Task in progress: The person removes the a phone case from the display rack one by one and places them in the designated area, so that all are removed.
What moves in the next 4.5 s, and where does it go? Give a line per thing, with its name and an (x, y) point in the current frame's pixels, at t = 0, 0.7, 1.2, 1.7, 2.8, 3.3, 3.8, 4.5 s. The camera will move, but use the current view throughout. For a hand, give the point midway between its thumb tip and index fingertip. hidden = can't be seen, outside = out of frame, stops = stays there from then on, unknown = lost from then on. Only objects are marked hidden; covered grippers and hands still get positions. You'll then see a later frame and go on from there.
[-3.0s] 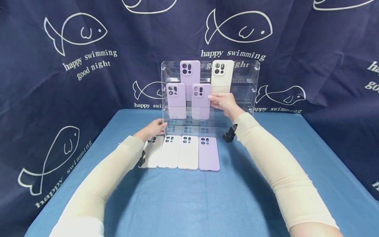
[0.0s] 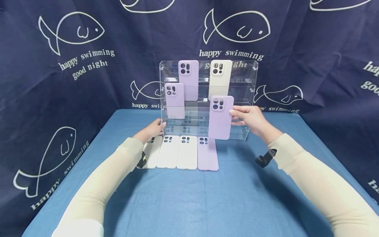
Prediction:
purple phone case: (221, 117) (223, 127) (227, 137) (229, 143) (228, 152) stops
right hand: (234, 109) (236, 120) (237, 129) (240, 134) (237, 144) (237, 146) stops

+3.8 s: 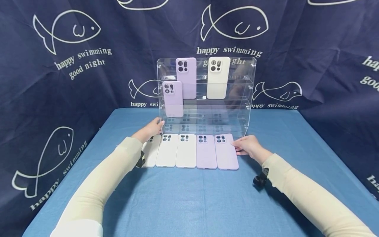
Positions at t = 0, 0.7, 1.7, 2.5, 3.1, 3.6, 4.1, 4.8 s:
right hand: (236, 145) (236, 145) (236, 144) (239, 133) (236, 121) (229, 109) (219, 97) (197, 88)

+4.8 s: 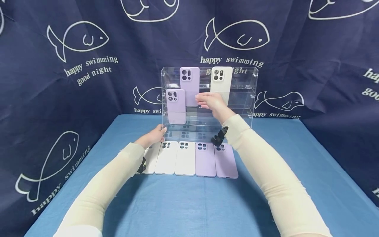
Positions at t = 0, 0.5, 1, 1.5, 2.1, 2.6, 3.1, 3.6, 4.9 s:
purple phone case: (176, 107) (176, 107) (176, 107) (176, 107) (177, 104) (182, 94) (189, 92) (193, 92) (218, 111)
right hand: (200, 96) (192, 98) (190, 100) (187, 104) (187, 101) (193, 92) (200, 87) (205, 89) (232, 107)

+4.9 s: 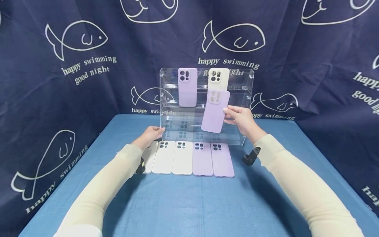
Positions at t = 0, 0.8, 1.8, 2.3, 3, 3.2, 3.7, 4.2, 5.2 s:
purple phone case: (216, 111) (223, 126) (236, 148) (242, 154) (242, 159) stops
right hand: (229, 108) (236, 122) (246, 144) (251, 150) (252, 156) stops

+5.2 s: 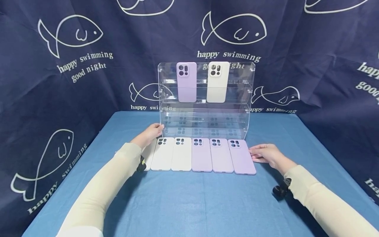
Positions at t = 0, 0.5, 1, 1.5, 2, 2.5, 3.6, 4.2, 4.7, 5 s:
right hand: (253, 151) (253, 150) (253, 149) (251, 135) (249, 121) (245, 102) (233, 76) (230, 80) stops

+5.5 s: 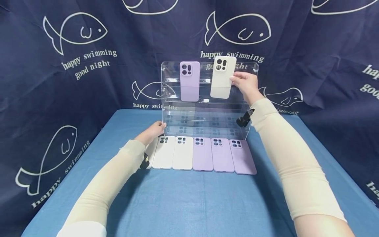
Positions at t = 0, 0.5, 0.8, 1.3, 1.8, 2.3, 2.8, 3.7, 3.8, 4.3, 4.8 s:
white phone case: (223, 78) (228, 68) (234, 63) (240, 63) (250, 72) (255, 82) (261, 96) (272, 124) (272, 127) (269, 142) (265, 153)
right hand: (235, 75) (240, 67) (245, 63) (252, 62) (262, 70) (269, 80) (275, 94) (284, 119) (283, 122) (281, 136) (273, 147)

